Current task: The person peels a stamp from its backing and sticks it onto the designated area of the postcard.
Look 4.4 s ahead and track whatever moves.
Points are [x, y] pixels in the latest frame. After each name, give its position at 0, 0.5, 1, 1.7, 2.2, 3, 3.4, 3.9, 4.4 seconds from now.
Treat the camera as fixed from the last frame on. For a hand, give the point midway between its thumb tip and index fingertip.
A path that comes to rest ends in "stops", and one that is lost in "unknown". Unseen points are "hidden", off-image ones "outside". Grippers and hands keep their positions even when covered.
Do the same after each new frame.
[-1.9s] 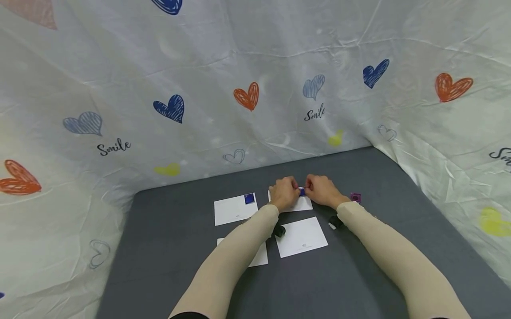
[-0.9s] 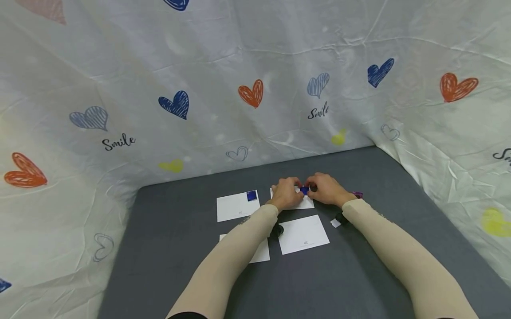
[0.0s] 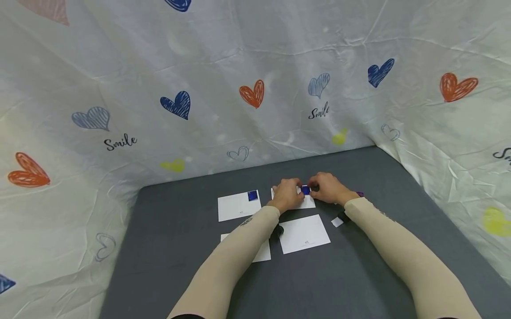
left hand: [286, 189] [284, 188] [267, 181] [236, 188] [230, 192] [231, 197] [232, 197] [233, 191] [240, 185]
right hand: [293, 189] [292, 189] [295, 188] [288, 188] [265, 191] [239, 195] [240, 198] [246, 193] [266, 184]

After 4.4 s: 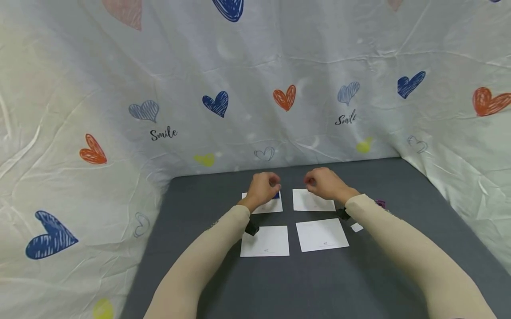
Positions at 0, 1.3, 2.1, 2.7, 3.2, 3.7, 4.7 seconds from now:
purple stamp: [381, 204] hidden [379, 203] [380, 204] [377, 202] [366, 194] [324, 197]
left hand: [264, 182] [249, 216] [242, 236] stops
right hand: [290, 184] [349, 193] [362, 203] [365, 202] [362, 199] [350, 192] [310, 194]

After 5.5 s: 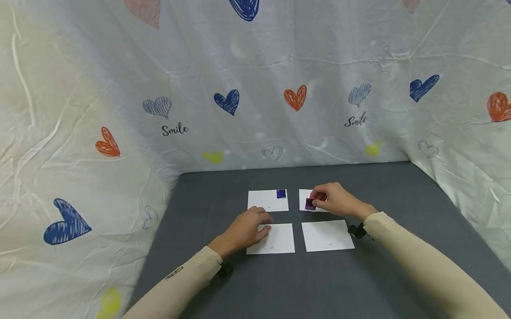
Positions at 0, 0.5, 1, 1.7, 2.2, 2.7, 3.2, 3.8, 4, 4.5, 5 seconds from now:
purple stamp: [311, 205] [295, 213] [288, 217] stops
left hand: [256, 223] [267, 213] [269, 216] [268, 213] [266, 213] [270, 214] stops
right hand: [296, 201] [282, 209] [274, 213] [275, 214] [274, 215] stops

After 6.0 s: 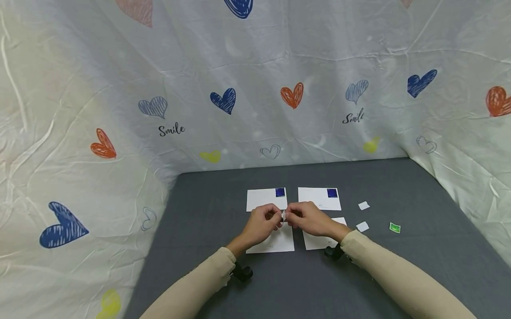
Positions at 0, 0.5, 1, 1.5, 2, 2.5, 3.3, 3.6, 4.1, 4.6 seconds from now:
white stamp backing paper: [285, 215] [285, 216] [287, 216] [293, 214] [319, 207] [342, 205] [380, 212] [386, 214] stops
right hand: [270, 216] [270, 217] [274, 216] [282, 214] [307, 208] [330, 206] [367, 212] [376, 214] [365, 208] [319, 206]

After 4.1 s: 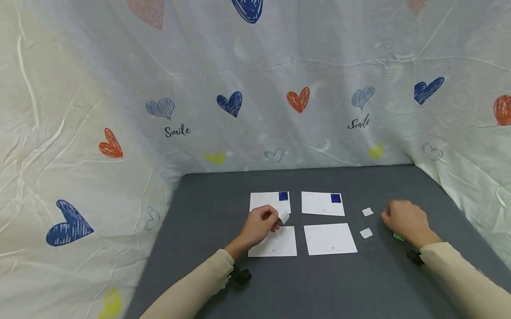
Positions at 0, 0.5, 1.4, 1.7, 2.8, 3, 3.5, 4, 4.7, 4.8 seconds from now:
purple stamp: [284, 217] [285, 217] [286, 217] [286, 218] [287, 219] [288, 221] [288, 228] stops
left hand: [264, 216] [264, 216] [268, 215] [269, 215] [267, 215] [267, 217] [268, 220] [268, 224] stops
right hand: [370, 214] [324, 210] [274, 219] [273, 220] [275, 218] [276, 218] [276, 223] [278, 226] stops

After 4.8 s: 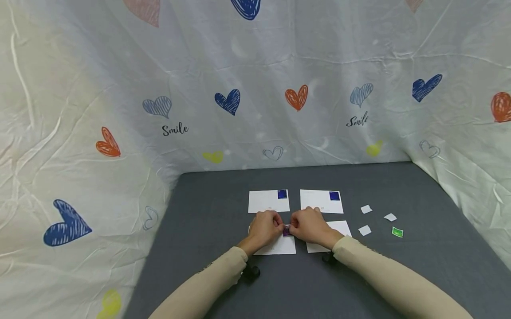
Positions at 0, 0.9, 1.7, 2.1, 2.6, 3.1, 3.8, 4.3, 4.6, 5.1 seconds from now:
left hand: [266, 224] [268, 230] [266, 228] [263, 220] [273, 212] [292, 224] [297, 233] stops
right hand: [277, 226] [275, 229] [277, 229] [282, 223] [309, 212] [351, 210] [379, 225] stops

